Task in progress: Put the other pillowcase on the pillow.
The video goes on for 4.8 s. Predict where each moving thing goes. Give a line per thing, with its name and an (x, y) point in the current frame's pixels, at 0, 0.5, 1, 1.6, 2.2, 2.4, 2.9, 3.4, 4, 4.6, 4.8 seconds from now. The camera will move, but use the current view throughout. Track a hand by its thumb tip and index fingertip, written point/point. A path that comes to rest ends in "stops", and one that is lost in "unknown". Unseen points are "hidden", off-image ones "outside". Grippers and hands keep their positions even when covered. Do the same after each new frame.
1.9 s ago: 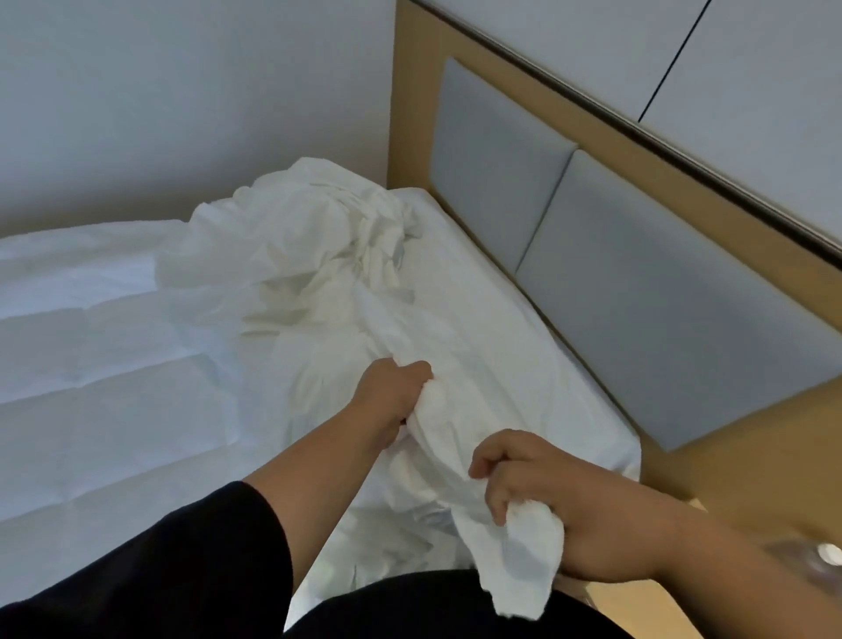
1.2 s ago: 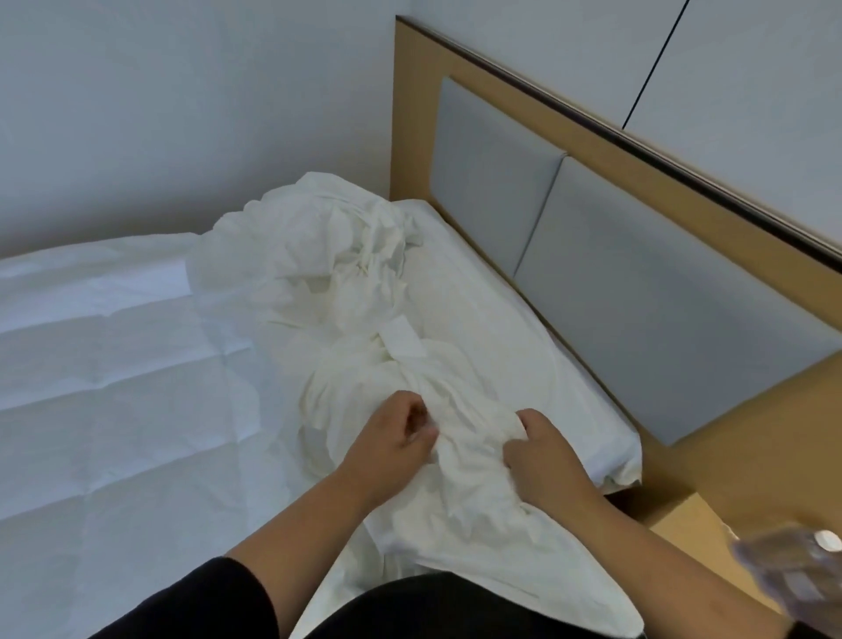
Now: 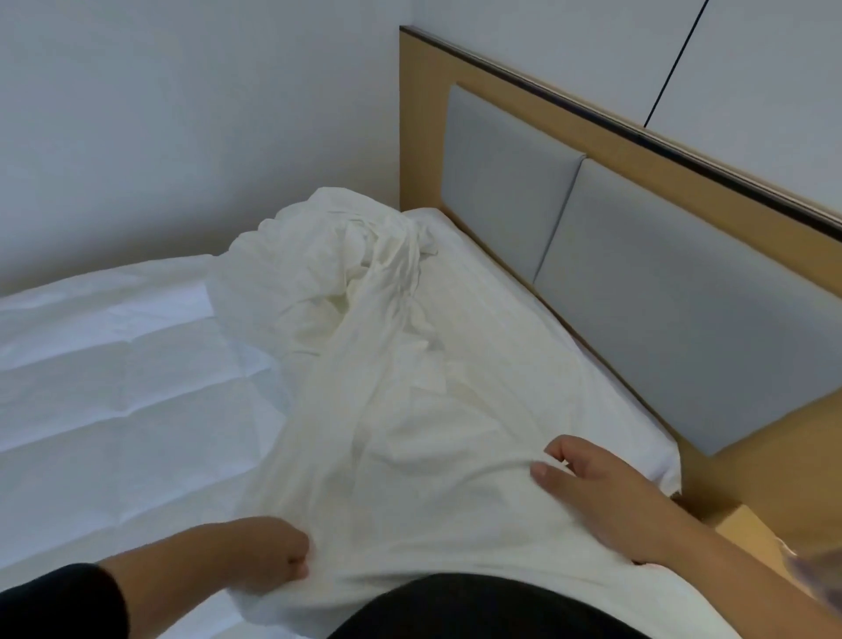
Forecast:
white duvet cover: (375, 395) (380, 382) (399, 360) (371, 354) (393, 347) (416, 332) (447, 319) (417, 322) (342, 315) (374, 331) (383, 319)
left hand: (305, 562)/(289, 563) (440, 446)/(431, 461) (467, 381)/(488, 375) (441, 399)/(459, 395) (464, 384)/(486, 399) (480, 377)/(493, 386) (505, 431)/(478, 441) (438, 376)/(388, 373) (130, 222)/(115, 237) (412, 322)/(421, 368) (444, 346)/(423, 345)
right hand: (532, 461)/(546, 483) (503, 524)/(466, 481) (518, 381)/(530, 418) (483, 391)/(501, 418) (469, 394)/(490, 420) (485, 390)/(489, 412) (529, 298)/(551, 324) (494, 336)/(518, 356) (518, 325)/(538, 364) (484, 357)/(510, 368) (465, 399)/(490, 388)

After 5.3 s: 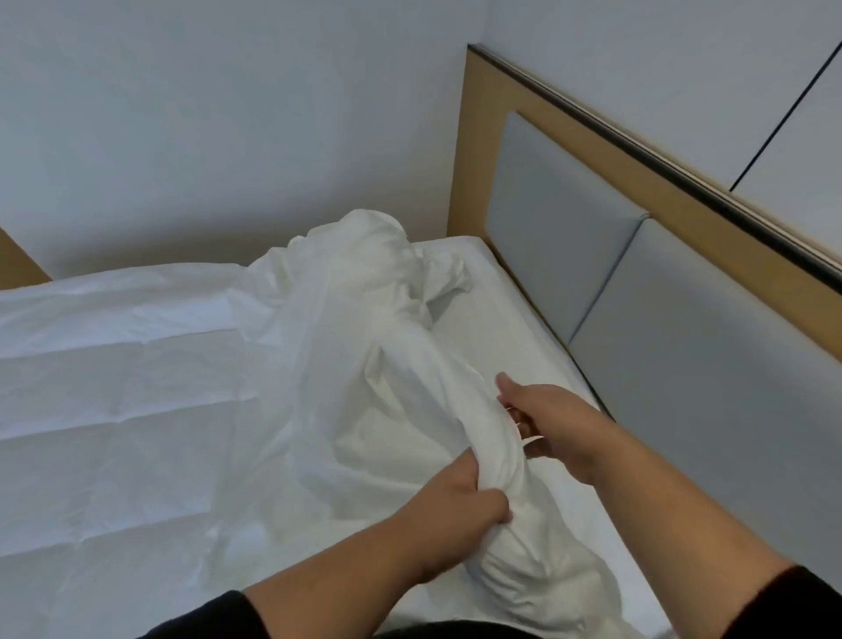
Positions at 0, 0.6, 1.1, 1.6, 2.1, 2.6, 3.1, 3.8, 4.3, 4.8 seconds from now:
white duvet cover: (382, 389) (403, 379) (395, 389) (365, 397) (408, 371) (490, 367) (494, 383) (536, 396) (402, 416) (391, 417)
left hand: (508, 515)/(526, 449) (415, 390)/(395, 374) (323, 304)/(321, 310) (221, 475)/(213, 471) (422, 440)/(395, 431) (577, 431)/(583, 421) (619, 446)/(600, 485) (520, 311)/(512, 321) (365, 503)/(334, 515) (434, 470)/(429, 471)
right hand: (498, 374)/(491, 413) (474, 465)/(481, 451) (473, 438)/(499, 453) (441, 482)/(463, 482) (416, 493)/(425, 489) (568, 369)/(552, 387) (532, 420)/(537, 408) (554, 447)/(553, 414) (503, 523)/(496, 502) (456, 464)/(466, 488)

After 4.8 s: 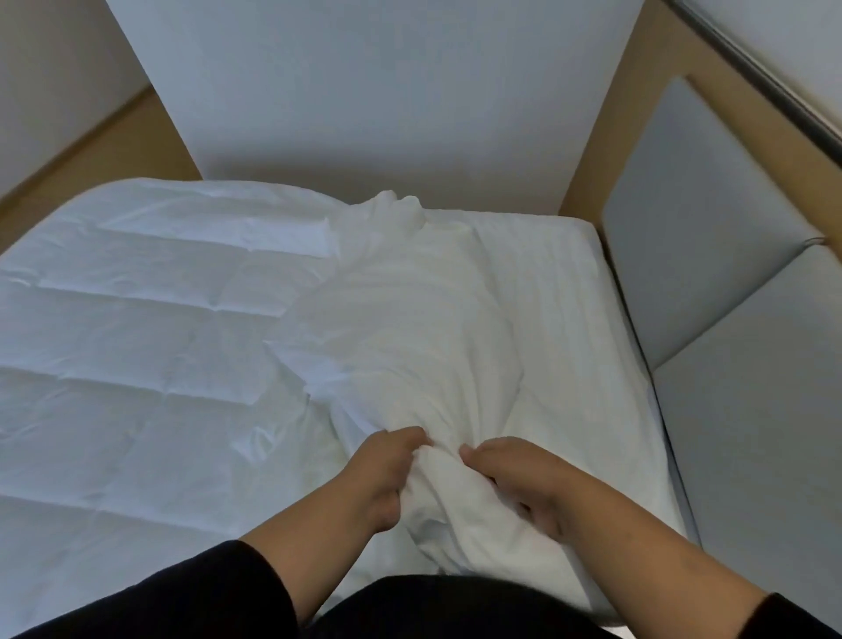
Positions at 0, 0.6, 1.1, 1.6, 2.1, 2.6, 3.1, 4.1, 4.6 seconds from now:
white duvet cover: (408, 382) (407, 375) (421, 382) (445, 393) (444, 375) (471, 397) (527, 436) (434, 406) (468, 381)
left hand: (434, 448)/(431, 447) (448, 403)/(468, 413) (472, 405)/(481, 401) (338, 329)/(350, 337) (508, 403)/(479, 439) (487, 301)/(495, 290) (554, 331)/(561, 324) (413, 448)/(429, 453) (447, 340)/(445, 339)
right hand: (453, 451)/(458, 478) (447, 382)/(466, 418) (485, 405)/(510, 429) (566, 316)/(561, 341) (530, 290)/(514, 310) (524, 445)/(515, 457) (683, 480)/(672, 465) (513, 463)/(482, 419) (573, 478)/(550, 438)

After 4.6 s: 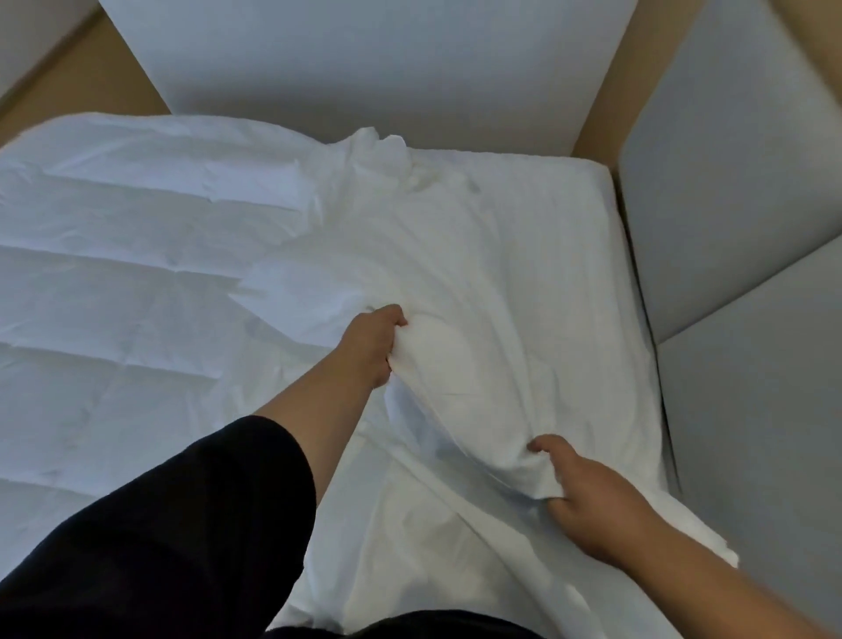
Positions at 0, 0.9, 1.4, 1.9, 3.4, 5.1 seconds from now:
white duvet cover: (434, 369) (434, 352) (560, 293) (539, 360) outside (452, 499)
left hand: (406, 325)/(405, 322) (363, 314)/(354, 330) (661, 60)/(649, 57) (566, 457)/(568, 450) outside outside/(272, 635)
right hand: (542, 498)/(520, 447) (501, 452)/(503, 452) (765, 245)/(771, 225) (656, 552)/(650, 534) outside outside

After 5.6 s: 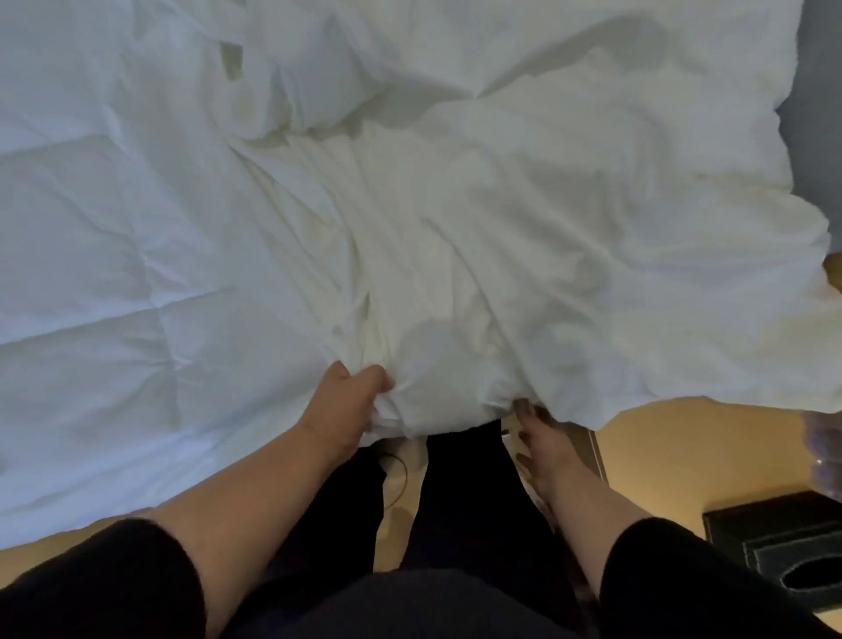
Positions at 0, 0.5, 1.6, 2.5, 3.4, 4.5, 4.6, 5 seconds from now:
white duvet cover: (460, 211) (511, 211) (569, 151) outside outside outside outside outside
white quilted duvet: (105, 303) (131, 310) (175, 228) outside outside outside outside outside
left hand: (400, 379)/(397, 378) (441, 430)/(460, 458) (508, 393)/(489, 414) outside (216, 339)/(275, 370) (557, 293)/(462, 265) (514, 296)/(474, 286) outside
right hand: (510, 398)/(509, 404) (512, 391)/(499, 386) (725, 199)/(722, 187) (617, 223)/outside unknown

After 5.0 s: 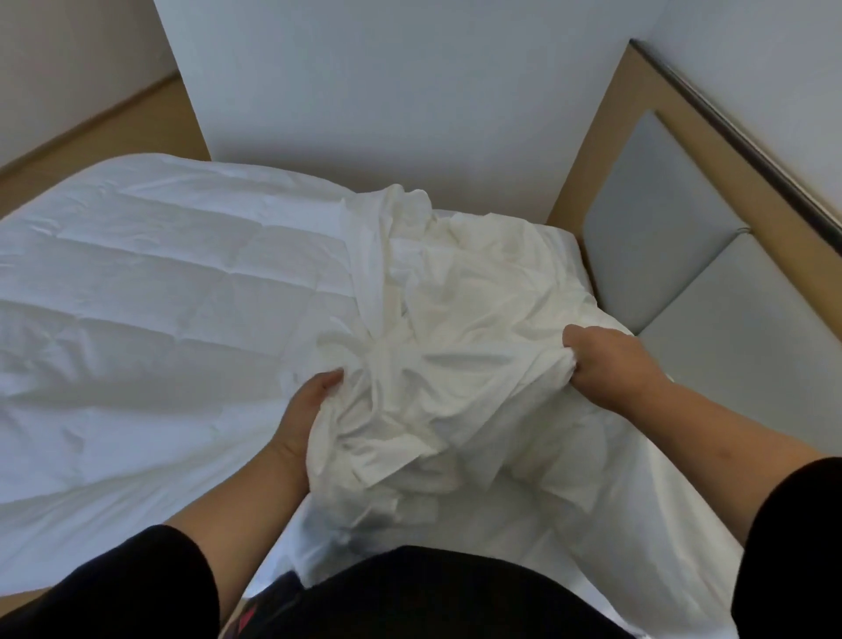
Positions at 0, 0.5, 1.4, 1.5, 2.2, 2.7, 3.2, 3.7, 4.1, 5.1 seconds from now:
white duvet cover: (480, 369) (467, 376) (393, 342) (384, 334) (322, 341) (315, 341) (289, 324) (246, 318) (246, 311) (264, 302)
white quilted duvet: (164, 329) (151, 328) (9, 339) (8, 338) outside outside outside outside outside (10, 259)
left hand: (361, 381)/(382, 392) (288, 418)/(315, 420) (279, 491)/(283, 472) (240, 482)/(247, 468) (170, 428)/(187, 469) (37, 385)/(104, 382) (79, 371)/(118, 375) (24, 335)/(39, 344) (86, 361)/(62, 352) (116, 387)/(131, 381)
right hand: (570, 356)/(578, 356) (566, 341)/(564, 331) (362, 384)/(351, 372) (365, 379)/(351, 368) (410, 262)/(401, 254) (436, 308)/(432, 292) (229, 380)/(220, 352) (228, 327)/(260, 303) (257, 290)/(283, 282) (138, 382)/(129, 356)

